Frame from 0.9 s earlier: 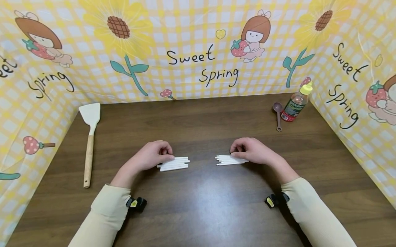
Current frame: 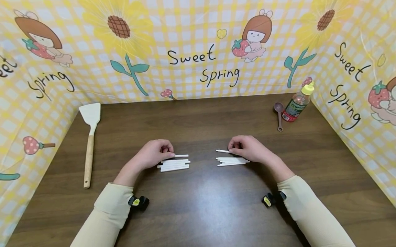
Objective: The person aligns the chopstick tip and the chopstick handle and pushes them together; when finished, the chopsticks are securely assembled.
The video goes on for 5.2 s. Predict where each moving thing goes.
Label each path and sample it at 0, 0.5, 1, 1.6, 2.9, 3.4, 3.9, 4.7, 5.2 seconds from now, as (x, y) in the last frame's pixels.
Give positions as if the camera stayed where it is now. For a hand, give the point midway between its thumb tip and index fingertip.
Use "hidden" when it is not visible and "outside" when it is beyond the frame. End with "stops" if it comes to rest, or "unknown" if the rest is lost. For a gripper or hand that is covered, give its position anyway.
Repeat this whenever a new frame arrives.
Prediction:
white chopstick handle: (176, 156) (176, 153) (175, 152) (176, 143) (188, 149) (189, 149) stops
white chopstick tip: (228, 152) (228, 150) (227, 148) (224, 142) (211, 147) stops
left hand: (167, 154) (169, 153) (169, 152) (173, 142) (187, 149) stops
right hand: (222, 151) (222, 150) (222, 148) (215, 143) (203, 147) stops

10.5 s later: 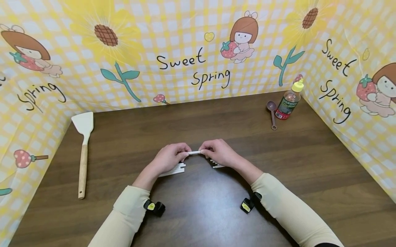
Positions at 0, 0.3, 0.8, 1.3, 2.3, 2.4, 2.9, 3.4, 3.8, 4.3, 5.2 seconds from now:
white chopstick handle: (184, 154) (183, 154) (180, 153) (166, 152) (157, 147) (157, 147) (155, 144) (150, 143) (149, 143) stops
white chopstick tip: (204, 152) (203, 152) (202, 150) (189, 148) (179, 140) (179, 139) (177, 137) (172, 135) stops
left hand: (183, 153) (183, 154) (176, 153) (161, 152) (152, 147) (151, 146) (150, 143) (147, 142) (146, 142) (145, 143) (163, 153)
right hand: (194, 152) (193, 153) (194, 152) (199, 149) (213, 151) stops

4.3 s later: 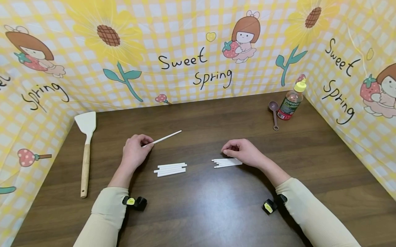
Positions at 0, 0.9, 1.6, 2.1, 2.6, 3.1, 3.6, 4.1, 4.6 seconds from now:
white chopstick handle: (171, 165) (171, 165) (172, 164) (173, 161) (173, 160) (172, 160) (173, 156) (172, 148) (173, 150)
white chopstick tip: (223, 159) (223, 159) (224, 159) (222, 157) (222, 156) (223, 155) (222, 151) (225, 142) (224, 145)
left hand: (147, 143) (165, 153) (168, 160) (168, 158) (169, 159) (168, 159) (169, 156) (168, 147) (171, 149)
right hand: (216, 152) (217, 152) (216, 156) (215, 154) (216, 156) (216, 154) (216, 151) (217, 143) (215, 145)

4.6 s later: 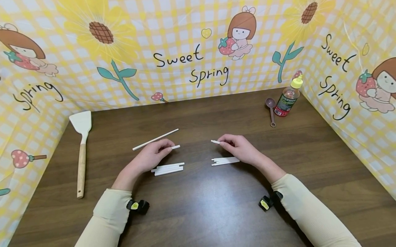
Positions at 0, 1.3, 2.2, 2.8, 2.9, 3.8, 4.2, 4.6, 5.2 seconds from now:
white chopstick handle: (170, 149) (180, 151) (185, 151) stops
white chopstick tip: (221, 143) (209, 149) (207, 149) stops
left hand: (168, 148) (178, 151) (184, 152) stops
right hand: (212, 143) (199, 150) (198, 151) stops

